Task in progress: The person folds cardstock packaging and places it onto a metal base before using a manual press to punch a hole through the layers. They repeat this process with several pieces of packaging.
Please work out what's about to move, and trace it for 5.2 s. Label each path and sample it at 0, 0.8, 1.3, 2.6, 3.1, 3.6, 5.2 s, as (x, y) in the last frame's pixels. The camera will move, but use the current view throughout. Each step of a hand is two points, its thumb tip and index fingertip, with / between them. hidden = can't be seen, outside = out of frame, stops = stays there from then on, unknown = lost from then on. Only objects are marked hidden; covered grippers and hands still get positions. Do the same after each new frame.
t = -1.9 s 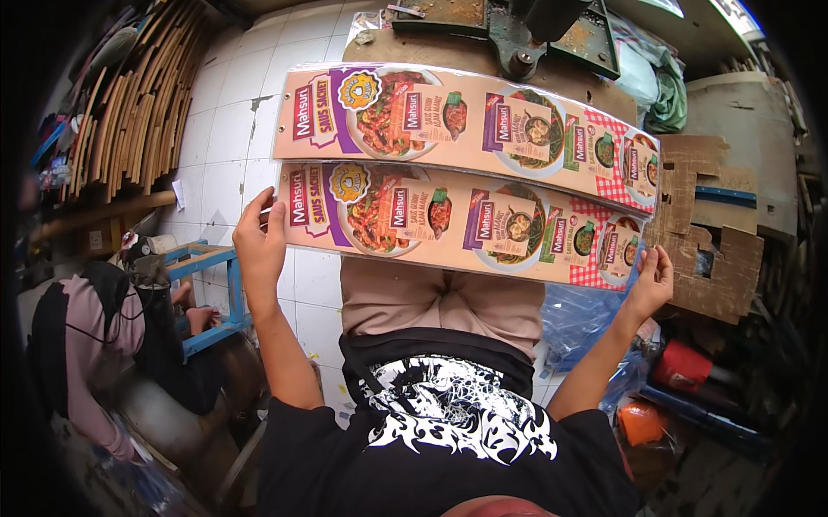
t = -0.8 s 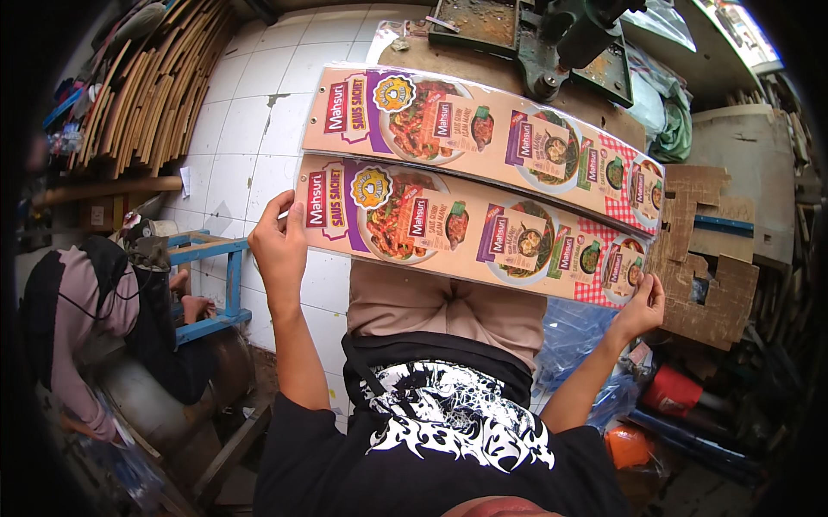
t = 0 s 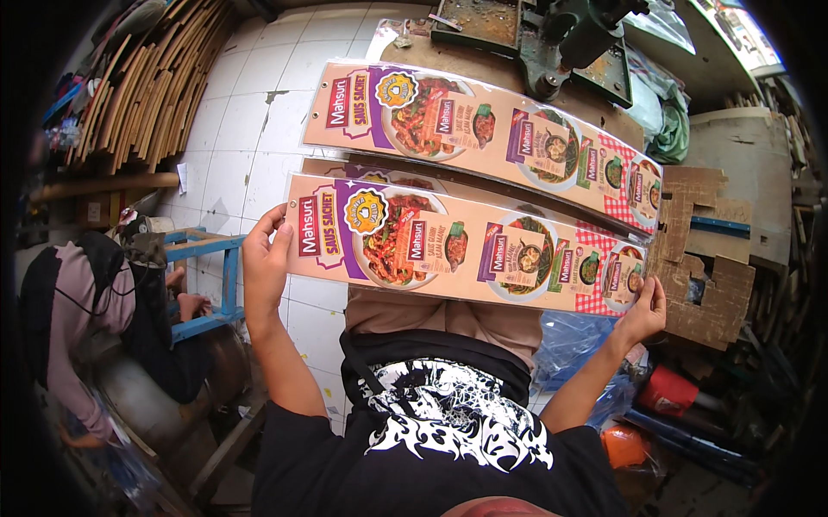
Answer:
Mahsuri printed cardstock strip in plastic sleeve: (471, 249) (497, 323) (477, 315) (475, 308) (463, 316) (468, 316) (464, 333)
left hand: (285, 222)/(288, 210) (445, 288)/(461, 253) (450, 293)/(467, 250) (441, 309)/(456, 260) (442, 309)/(449, 274) (441, 329)/(453, 277) (444, 321)/(457, 292)
right hand: (652, 280)/(654, 276) (554, 300)/(578, 282) (482, 293)/(484, 280) (487, 309)/(472, 287) (474, 311)/(474, 290) (478, 331)/(467, 307) (477, 313)/(473, 300)

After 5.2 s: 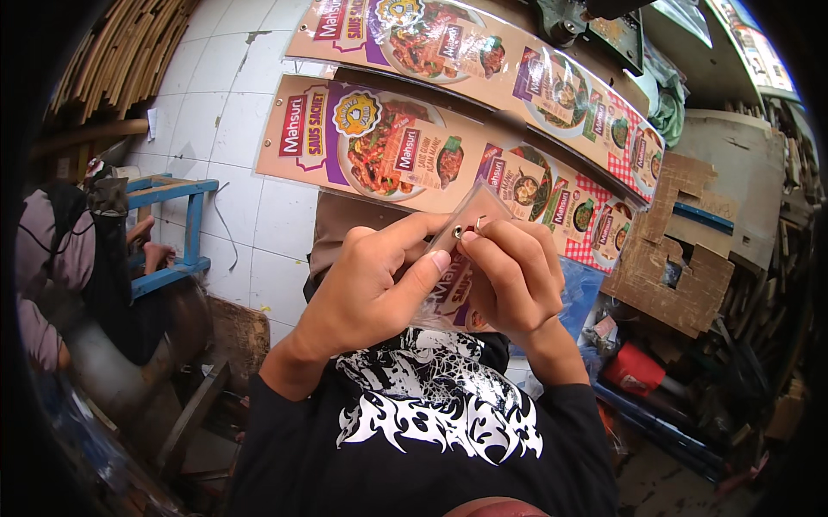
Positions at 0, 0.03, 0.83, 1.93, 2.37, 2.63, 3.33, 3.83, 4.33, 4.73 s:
Mahsuri printed cardstock strip in plastic sleeve: (459, 274) (459, 275) (503, 341) (441, 343) (440, 344) (440, 345) (450, 340) (466, 339) (499, 285) (473, 287)
left hand: (437, 258)/(452, 226) (437, 257)/(453, 226) (455, 321)/(479, 308) (422, 343)/(424, 342) (422, 353)/(426, 336) (424, 352)/(428, 333) (427, 354)/(432, 334) (420, 336)/(434, 332) (414, 249)/(415, 244) (409, 253)/(414, 244)
right hand: (474, 252)/(476, 233) (473, 254)/(474, 233) (544, 348)/(563, 342) (443, 370)/(459, 344) (425, 377)/(439, 366) (425, 377)/(439, 366) (438, 379)/(446, 372) (500, 347)/(527, 340) (589, 309)/(605, 299) (516, 265)/(535, 240)

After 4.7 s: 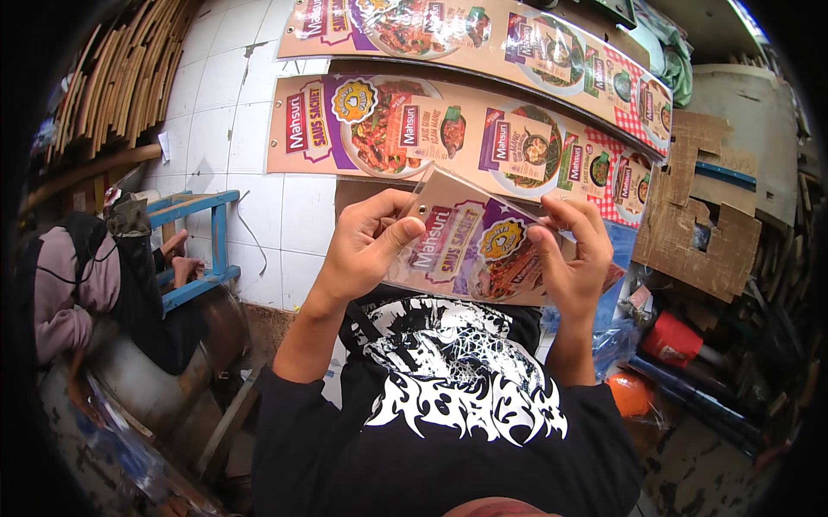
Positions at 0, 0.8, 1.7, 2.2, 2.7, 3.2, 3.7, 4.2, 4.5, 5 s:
Mahsuri printed cardstock strip in plastic sleeve: (492, 252) (557, 203) (507, 147) (505, 141) (498, 138) (505, 135) (502, 135) (500, 139) (502, 136) (508, 139)
left hand: (421, 222)/(427, 214) (397, 238)/(392, 191) (397, 232)/(387, 173) (398, 234)/(386, 175) (397, 226)/(372, 169) (392, 224)/(387, 178) (392, 224)/(380, 171) (393, 228)/(376, 169) (390, 229)/(372, 168) (389, 217)/(386, 184)
right hand: (535, 226)/(550, 197) (605, 224)/(633, 209) (424, 233)/(398, 206) (433, 233)/(400, 205) (429, 230)/(392, 198) (426, 235)/(393, 211) (425, 229)/(394, 202) (426, 233)/(392, 202) (423, 232)/(387, 199) (465, 205)/(448, 180)

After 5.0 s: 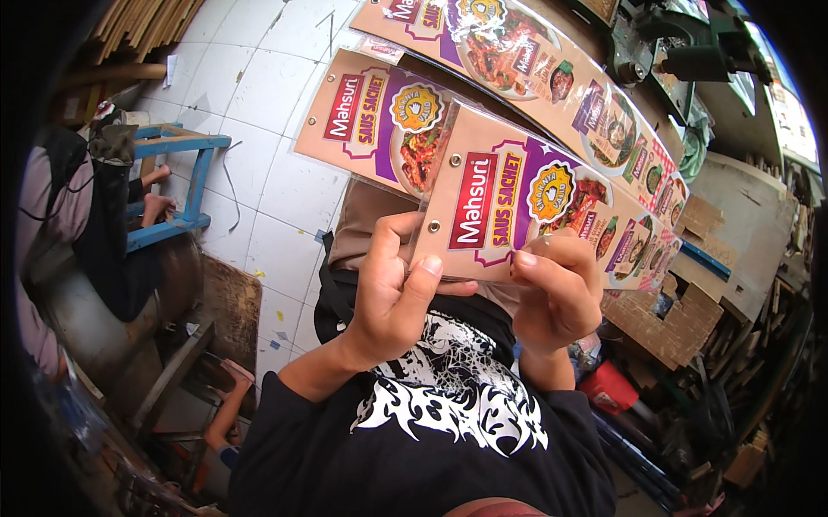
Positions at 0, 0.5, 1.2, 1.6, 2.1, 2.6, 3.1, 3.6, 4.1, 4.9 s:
Mahsuri printed cardstock strip in plastic sleeve: (563, 213) (561, 222) (574, 129) (577, 102) stops
Mahsuri printed cardstock strip in plastic sleeve: (443, 147) (443, 147) (443, 147) (520, 185) (518, 187) (536, 210) (502, 237) (520, 264) (518, 250) (522, 253)
left hand: (434, 256)/(434, 215) (394, 231)/(386, 177) (329, 43)/(323, 18) (311, 99)/(295, 80) (300, 106)/(304, 91) (303, 132)/(309, 111) (349, 156)/(374, 108) (475, 219)/(501, 166) (484, 237)/(517, 175) (484, 248)/(518, 176)
right hand: (511, 267)/(519, 254) (666, 291)/(672, 278) (686, 282)/(689, 275) (635, 275)/(635, 269) (629, 268)/(626, 264) (638, 285)/(635, 280) (668, 309)/(673, 306) (551, 252)/(583, 232) (521, 234)/(540, 208) (522, 238)/(544, 211)

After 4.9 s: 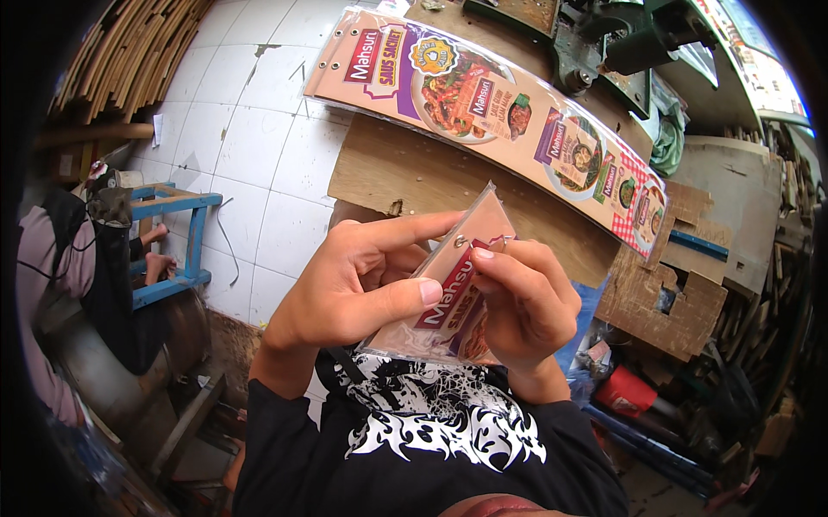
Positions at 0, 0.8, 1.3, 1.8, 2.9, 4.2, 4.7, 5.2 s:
Mahsuri printed cardstock strip in plastic sleeve: (463, 291) (471, 306) (457, 305) (450, 283) (530, 247) (520, 241) (521, 245) (509, 253)
left hand: (426, 292)/(459, 219) (433, 319)/(463, 230) (426, 307)/(446, 245) (355, 280)/(372, 242) (465, 283)/(455, 233) (470, 297)/(461, 240) (455, 288)/(451, 241) (446, 274)/(442, 237)
right hand: (472, 274)/(478, 250) (472, 298)/(475, 272) (462, 301)/(468, 282) (512, 247)/(508, 237) (470, 287)/(491, 264) (464, 297)/(473, 272) (458, 294)/(462, 272) (460, 319)/(461, 307)

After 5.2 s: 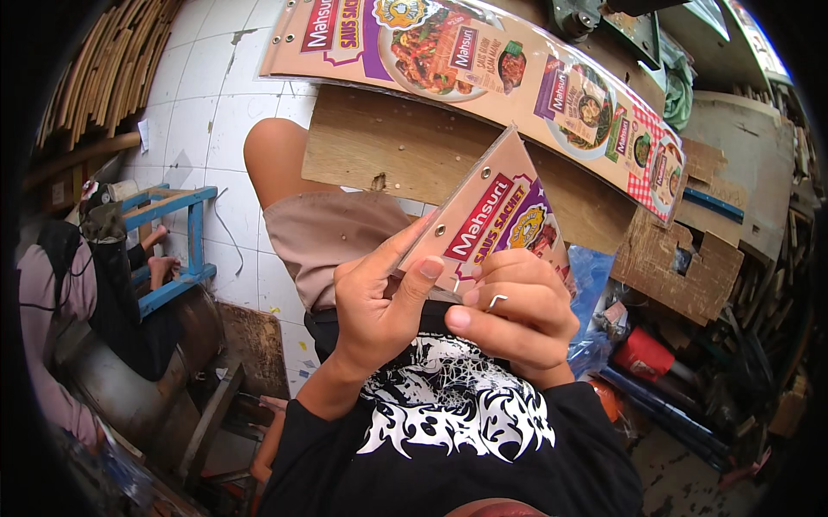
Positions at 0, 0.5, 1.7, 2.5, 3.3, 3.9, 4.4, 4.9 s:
Mahsuri printed cardstock strip in plastic sleeve: (511, 230) (515, 220) (500, 248) (523, 256) (582, 259) (578, 259) (544, 258) (516, 254)
left hand: (438, 258)/(431, 213) (446, 273)/(442, 242) (419, 272)/(417, 260) (434, 265)/(443, 222) (574, 293)/(592, 281) (549, 310)/(589, 296) (534, 309)/(539, 296) (366, 307)/(431, 214)
right hand: (457, 310)/(455, 301) (462, 275)/(461, 254) (565, 205)/(567, 194) (573, 208)/(563, 201) (557, 205)/(544, 204) (544, 208)/(529, 208) (535, 208)/(521, 206) (580, 204)/(571, 196)

